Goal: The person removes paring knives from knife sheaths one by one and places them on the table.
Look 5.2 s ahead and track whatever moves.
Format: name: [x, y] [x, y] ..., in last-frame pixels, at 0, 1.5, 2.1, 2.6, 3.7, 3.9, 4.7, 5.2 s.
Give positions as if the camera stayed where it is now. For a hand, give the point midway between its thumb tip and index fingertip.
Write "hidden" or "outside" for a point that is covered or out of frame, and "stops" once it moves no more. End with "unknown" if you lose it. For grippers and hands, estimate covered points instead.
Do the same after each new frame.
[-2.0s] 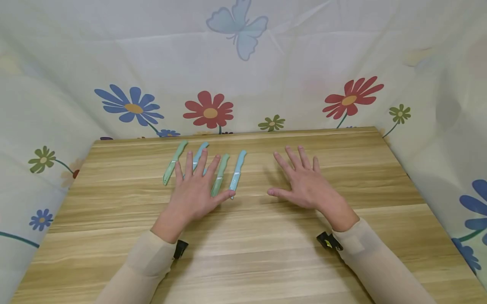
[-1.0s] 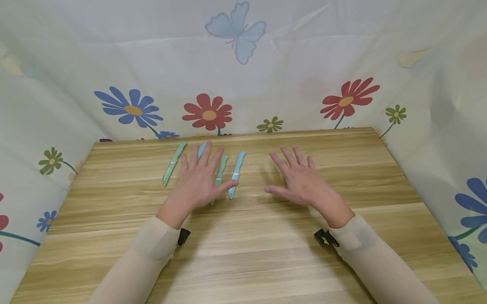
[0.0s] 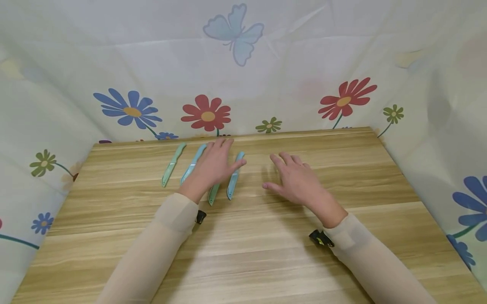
blue paring knife with white blade: [238, 160] hidden hidden [240, 170] [246, 167] [246, 165] [250, 157] [250, 153]
blue knife sheath: [231, 187] [231, 187] [233, 187] [249, 185] [255, 176] [256, 175] [262, 166] [264, 160]
left hand: [235, 150] [235, 154] [234, 155] [231, 155] [233, 157] [234, 154] [233, 141] [229, 140]
right hand: [262, 169] [258, 173] [256, 173] [253, 177] [253, 181] [255, 179] [258, 169] [260, 161]

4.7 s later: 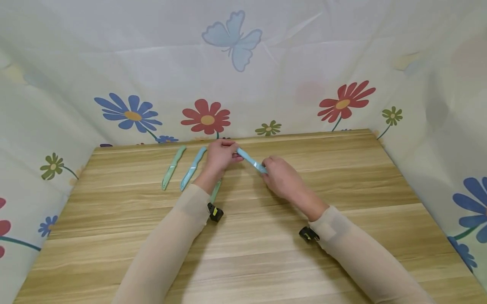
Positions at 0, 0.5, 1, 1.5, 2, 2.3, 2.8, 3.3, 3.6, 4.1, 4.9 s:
blue knife sheath: [261, 169] [263, 163] [262, 159] [260, 157] [259, 155] [258, 154] [259, 154] [261, 154] [261, 154] [260, 154] [256, 157]
left hand: [232, 144] [229, 143] [225, 148] [222, 150] [219, 151] [219, 152] [218, 151] [218, 151] [216, 147] [234, 154] [234, 158]
right hand: [257, 171] [260, 164] [260, 159] [260, 156] [260, 154] [260, 153] [260, 153] [260, 153] [261, 153] [260, 153] [256, 156]

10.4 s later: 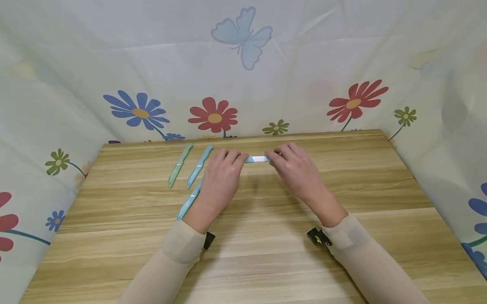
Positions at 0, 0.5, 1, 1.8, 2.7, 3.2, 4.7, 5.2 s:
blue paring knife with white blade: [252, 159] [251, 159] [250, 159] [249, 158] [247, 159] [246, 158] [243, 154] [246, 150]
blue knife sheath: [268, 159] [269, 159] [270, 159] [270, 158] [270, 158] [272, 157] [279, 154] [286, 150]
left hand: [239, 159] [237, 159] [237, 159] [235, 158] [233, 158] [232, 157] [230, 156] [233, 154]
right hand: [263, 159] [263, 159] [264, 159] [264, 158] [265, 158] [267, 157] [273, 156] [280, 153]

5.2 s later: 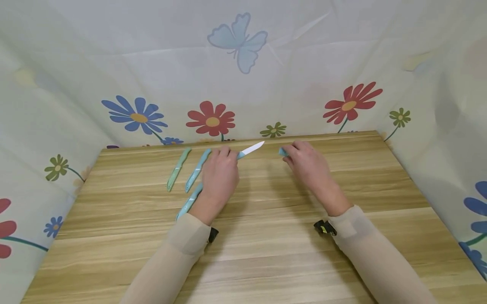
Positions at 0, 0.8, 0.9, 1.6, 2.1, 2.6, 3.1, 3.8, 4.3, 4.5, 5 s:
blue paring knife with white blade: [243, 153] [263, 151] [265, 151] [276, 149] [278, 145] [281, 145] [282, 145] [283, 148] stops
blue knife sheath: [283, 152] [288, 148] [288, 147] [291, 146] [291, 147] [289, 151] stops
left hand: [231, 156] [251, 158] [252, 158] [266, 158] [269, 156] stops

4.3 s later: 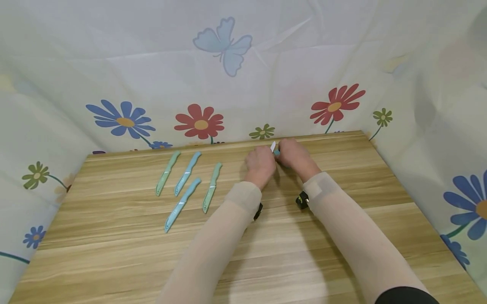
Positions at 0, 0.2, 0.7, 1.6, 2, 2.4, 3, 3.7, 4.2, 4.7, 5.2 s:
left hand: [263, 158] [262, 159] [261, 159] [247, 160] [234, 161] [222, 160] [213, 161] [214, 167] [215, 167] [212, 165] [212, 163]
right hand: [274, 156] [273, 156] [272, 155] [264, 159] [256, 164] [250, 171] [243, 182] [235, 193] [235, 194] [233, 194] [231, 194]

